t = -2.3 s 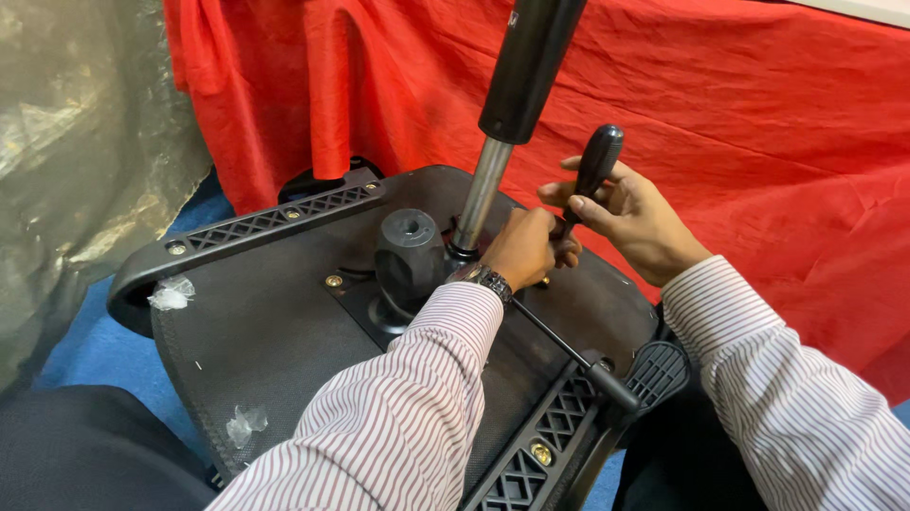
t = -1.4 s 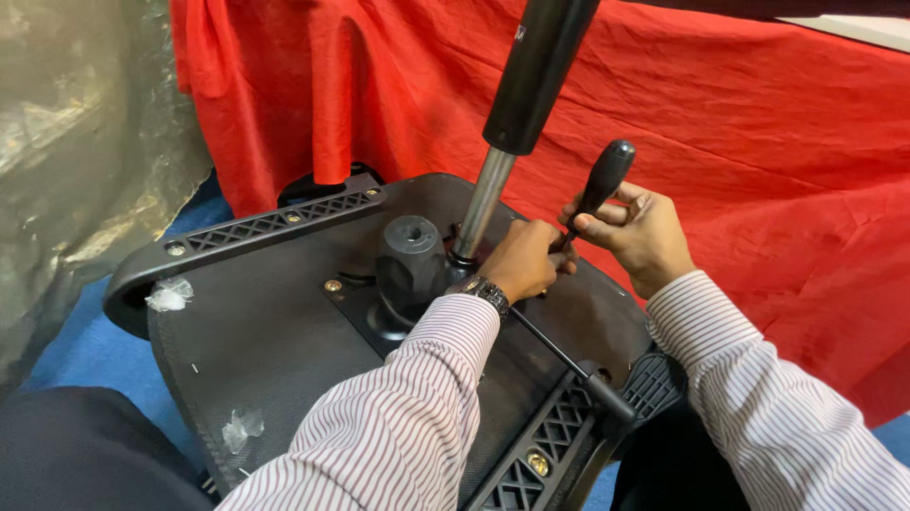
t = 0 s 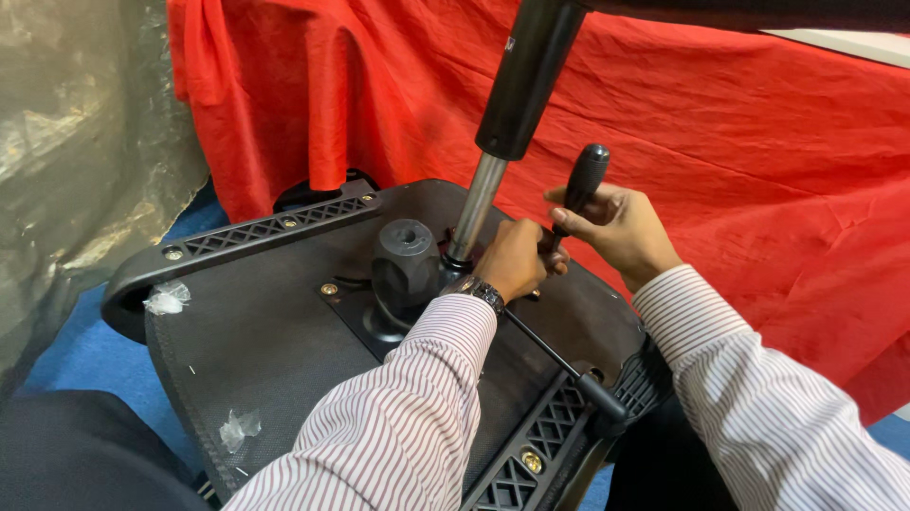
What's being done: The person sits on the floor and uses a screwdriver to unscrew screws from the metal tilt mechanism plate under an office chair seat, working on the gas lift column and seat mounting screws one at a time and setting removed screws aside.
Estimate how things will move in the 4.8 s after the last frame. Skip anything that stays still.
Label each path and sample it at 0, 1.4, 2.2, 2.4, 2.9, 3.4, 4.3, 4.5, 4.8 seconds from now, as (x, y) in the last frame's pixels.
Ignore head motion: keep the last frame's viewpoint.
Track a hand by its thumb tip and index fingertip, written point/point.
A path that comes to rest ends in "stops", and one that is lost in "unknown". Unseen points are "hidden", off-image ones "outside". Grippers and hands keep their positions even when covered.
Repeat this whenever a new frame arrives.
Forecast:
right hand: (552, 215)/(550, 195) (554, 211)/(555, 202) (568, 218)/(572, 204) (570, 218)/(569, 198) (573, 224)/(570, 212) stops

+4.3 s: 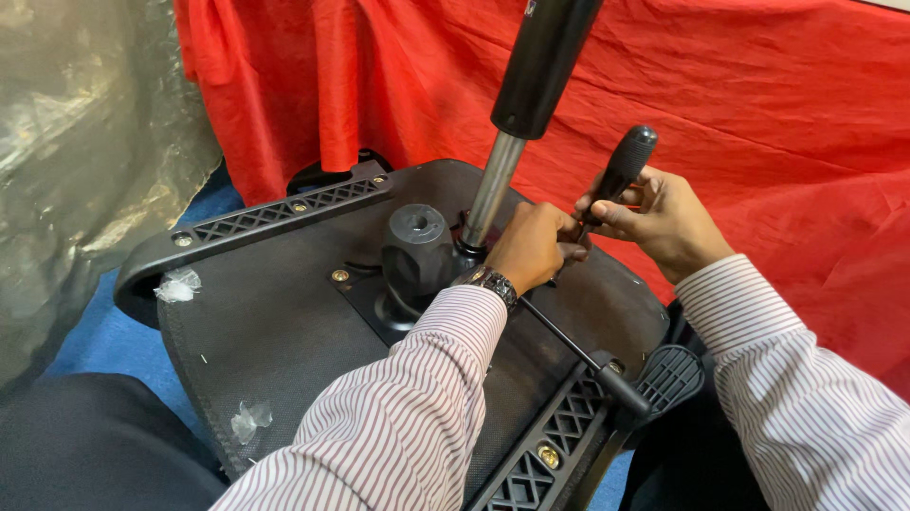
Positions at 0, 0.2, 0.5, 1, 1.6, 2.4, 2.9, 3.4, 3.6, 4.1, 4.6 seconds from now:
right hand: (594, 208)/(591, 190) (596, 209)/(592, 195) (593, 207)/(586, 191) (587, 206)/(602, 189) (589, 201)/(585, 183) (591, 195)/(592, 176) (604, 197)/(612, 184) (600, 201)/(611, 190) (591, 191)/(602, 180) (605, 197)/(599, 156) (590, 201)/(587, 187)

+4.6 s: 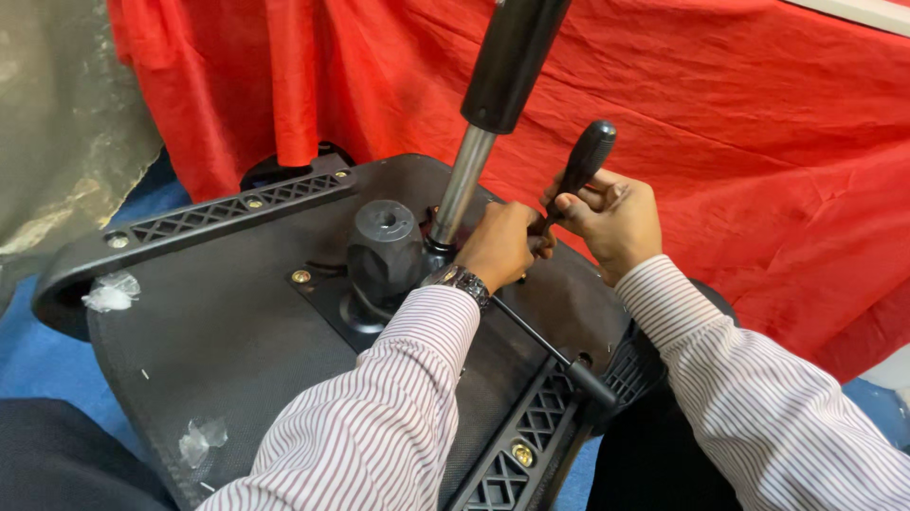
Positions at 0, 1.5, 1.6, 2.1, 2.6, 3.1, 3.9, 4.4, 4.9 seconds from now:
right hand: (558, 197)/(555, 183) (552, 185)/(541, 158) (570, 156)/(555, 139) (544, 134)/(554, 167) (550, 123)/(572, 155) (578, 122)/(594, 158) (569, 135)/(593, 167) (561, 141)/(584, 171) (557, 140)/(577, 162)

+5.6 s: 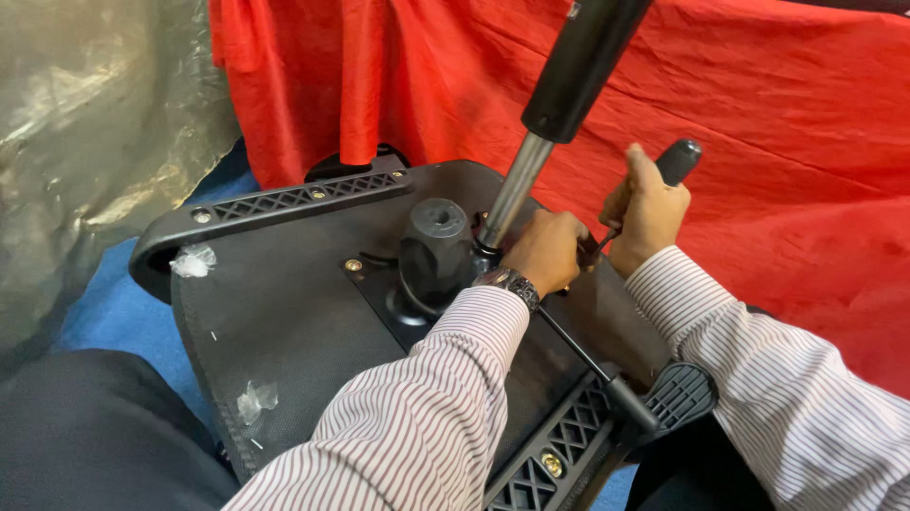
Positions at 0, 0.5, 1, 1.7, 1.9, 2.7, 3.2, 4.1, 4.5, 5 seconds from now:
black-handled screwdriver: (643, 197) (636, 197) (630, 197) (623, 207) (655, 206) (502, 276) (475, 271) (471, 269) (478, 268) (474, 291)
left hand: (581, 262)/(591, 261) (580, 261)/(587, 255) (586, 257)/(584, 251) (581, 294)/(569, 277) (491, 376)/(485, 331) (440, 375)/(432, 363) (434, 365)/(441, 358) (437, 363)/(440, 356) (434, 364)/(440, 354) (423, 370)/(436, 355)
right hand: (633, 150)/(642, 187) (626, 161)/(635, 187) (628, 138)/(632, 180) (601, 145)/(608, 182) (680, 120)/(682, 181) (479, 185)/(502, 249) (445, 197)/(468, 230) (457, 195)/(457, 225) (467, 183)/(493, 245) (438, 208)/(474, 278)

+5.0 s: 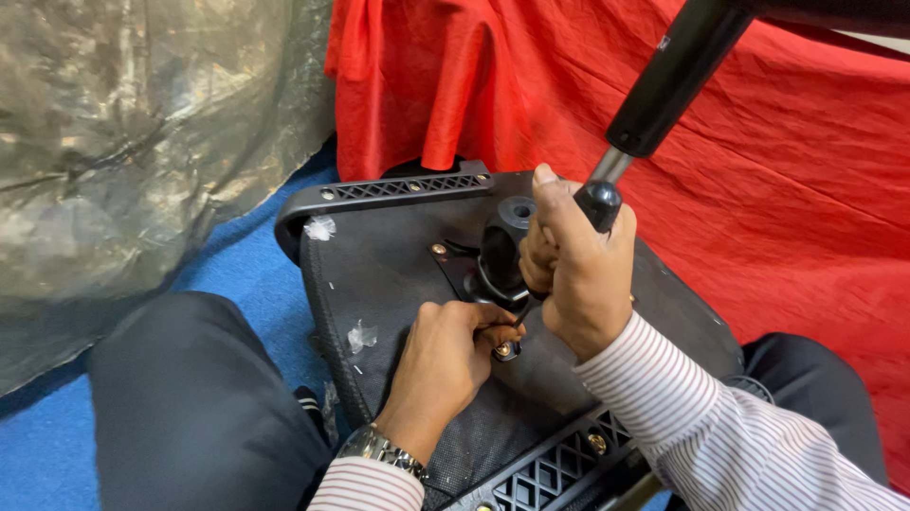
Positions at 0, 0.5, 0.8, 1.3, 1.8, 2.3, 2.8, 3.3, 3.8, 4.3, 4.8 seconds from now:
black-handled screwdriver: (569, 248) (569, 235) (485, 126) (461, 140) (464, 139) (466, 144) (459, 144) (463, 146) (460, 142) (362, 111) (346, 93)
left hand: (502, 330)/(513, 320) (506, 318)/(521, 313) (443, 216)/(450, 212) (440, 224)/(443, 212) (438, 228)/(440, 214) (432, 225)/(436, 209) (441, 222)/(446, 219) (433, 225)/(444, 212) (429, 229)/(432, 208) (340, 184)/(327, 175) (324, 168)/(322, 153)
right hand: (549, 181)/(569, 239) (544, 167)/(576, 216) (480, 51)/(477, 78) (441, 91)/(448, 107) (441, 63)/(457, 97) (428, 69)/(455, 106) (435, 78)/(466, 110) (442, 83)/(459, 106) (433, 77)/(453, 100) (346, 44)/(356, 77) (320, 34)/(345, 51)

